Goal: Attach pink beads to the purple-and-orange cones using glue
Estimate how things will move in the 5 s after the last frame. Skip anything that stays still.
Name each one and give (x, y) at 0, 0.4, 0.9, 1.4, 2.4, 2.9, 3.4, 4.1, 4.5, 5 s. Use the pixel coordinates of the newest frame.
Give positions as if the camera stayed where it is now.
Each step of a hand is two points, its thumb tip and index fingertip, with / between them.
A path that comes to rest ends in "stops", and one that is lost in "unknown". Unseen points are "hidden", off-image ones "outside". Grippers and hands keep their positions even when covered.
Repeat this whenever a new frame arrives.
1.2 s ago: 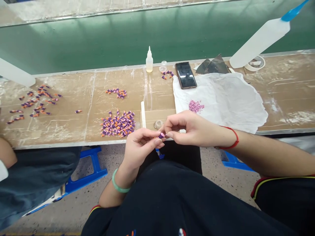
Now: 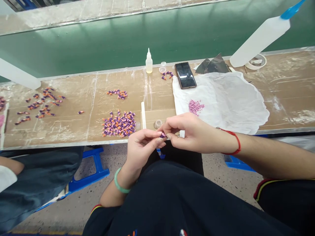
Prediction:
purple-and-orange cone: (162, 135) (163, 135) (131, 122) (118, 96) hidden hidden hidden hidden hidden hidden
purple-and-orange cone: hidden hidden hidden hidden (162, 125) (184, 132) (185, 134) (188, 137) (182, 133) (168, 132)
left hand: (165, 139)/(161, 136) (168, 139)/(164, 135) (131, 122)/(132, 122) (118, 98)/(117, 97) (164, 125)/(159, 124) (187, 130)/(183, 135) (192, 130)/(189, 135) (197, 131)/(187, 137) (192, 133)/(187, 138) (188, 132)/(185, 137)
right hand: (168, 136)/(172, 141) (175, 132)/(174, 135) (200, 115)/(196, 119) (201, 114)/(198, 119) (198, 118)/(198, 120) (196, 119)/(195, 122) (196, 127)/(195, 134) (197, 131)/(194, 137) (197, 130)/(200, 134) (193, 133)/(195, 136)

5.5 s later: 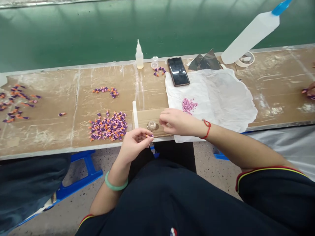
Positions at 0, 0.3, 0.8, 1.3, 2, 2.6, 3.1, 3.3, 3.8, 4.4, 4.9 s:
purple-and-orange cone: (150, 136) (146, 137) (145, 134) (149, 140) (155, 143) (157, 142) (154, 135) (126, 124) (113, 94) hidden hidden
left hand: (155, 139)/(151, 137) (152, 139)/(149, 139) (148, 135)/(144, 135) (151, 144)/(147, 140) (159, 147)/(154, 143) (161, 146)/(154, 144) (156, 138)/(154, 134) (128, 127)/(128, 126) (113, 98)/(115, 97) (128, 108)/(121, 110) (153, 136)/(148, 138)
right hand: (165, 125)/(166, 128) (157, 123)/(161, 126) (153, 125)/(158, 126) (157, 138)/(159, 141) (162, 144)/(164, 147) (163, 141)/(167, 146) (173, 128)/(171, 129) (178, 118)/(179, 123) (184, 116)/(184, 121) (202, 114)/(199, 116) (194, 117)/(193, 119)

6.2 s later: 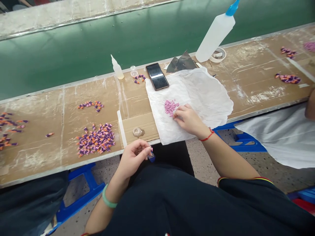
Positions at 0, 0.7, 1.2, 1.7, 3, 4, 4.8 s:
purple-and-orange cone: (151, 149) (153, 148) hidden hidden (127, 159) (121, 161) (122, 162)
left hand: (154, 147)/(150, 152) (155, 147)/(154, 150) (166, 137)/(166, 141) (163, 142)/(161, 146) (130, 155)/(127, 156) (124, 167)/(119, 165) (124, 169)/(122, 165)
right hand: (176, 117)/(174, 121) (175, 119)/(174, 121) (168, 133)/(168, 138) (167, 138)/(170, 143) (139, 131)/(143, 133) (125, 161)/(131, 163) (130, 160)/(130, 167)

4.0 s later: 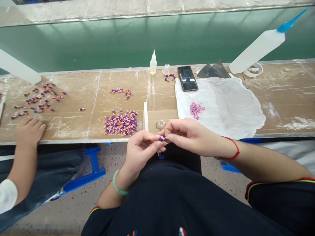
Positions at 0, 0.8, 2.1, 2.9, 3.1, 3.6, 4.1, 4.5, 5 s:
purple-and-orange cone: (161, 138) (164, 138) (127, 96) hidden hidden hidden hidden hidden hidden
purple-and-orange cone: hidden hidden hidden hidden (120, 93) (134, 99) (157, 126) (170, 133) (172, 138)
left hand: (165, 143)/(158, 142) (168, 144)/(161, 142) (127, 99)/(127, 98) (123, 98)/(125, 99) (120, 96)/(122, 97) (137, 99)/(130, 98) (160, 123)/(153, 127) (173, 127)/(166, 134) (177, 131)/(171, 136)
right hand: (165, 139)/(170, 142) (170, 139)/(169, 145) (186, 115)/(185, 122) (219, 112)/(215, 113) (207, 118)/(204, 119) (202, 119)/(199, 120) (199, 119)/(198, 122) (202, 120)/(201, 121) (199, 120)/(199, 122)

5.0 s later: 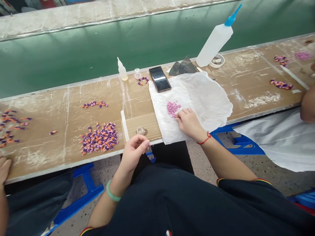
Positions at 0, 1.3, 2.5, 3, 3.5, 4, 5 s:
purple-and-orange cone: (148, 147) hidden hidden (126, 148) (128, 148) (128, 151) (132, 153)
left hand: (151, 140)/(148, 144) (159, 134)/(157, 138) (142, 139)/(139, 140) (130, 149)/(127, 149) (131, 149)/(128, 149) (130, 155)/(128, 152) (135, 158)/(131, 155)
right hand: (177, 119)/(177, 121) (157, 135)/(157, 137) (151, 137)/(154, 140) (144, 130)/(146, 131) (144, 129)/(147, 131) (130, 150)/(140, 147) (138, 152)/(141, 156)

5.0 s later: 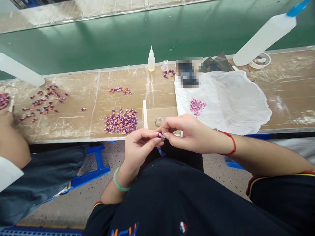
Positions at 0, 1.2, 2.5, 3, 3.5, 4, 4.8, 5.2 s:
purple-and-orange cone: (160, 135) (153, 128) hidden hidden hidden hidden hidden hidden
purple-and-orange cone: hidden hidden (129, 92) (145, 112) (176, 134) (188, 131) (185, 130) (160, 130)
left hand: (164, 139)/(157, 137) (155, 130)/(152, 128) (131, 95)/(129, 93) (148, 109)/(142, 111) (178, 129)/(173, 136) (189, 127)/(188, 132) (187, 129)/(182, 133) (164, 131)/(159, 132)
right hand: (165, 135)/(168, 140) (183, 116)/(180, 119) (228, 107)/(223, 109) (199, 117)/(199, 119) (198, 117)/(194, 120) (195, 126)/(193, 131) (190, 129)/(194, 133) (173, 122)/(174, 126)

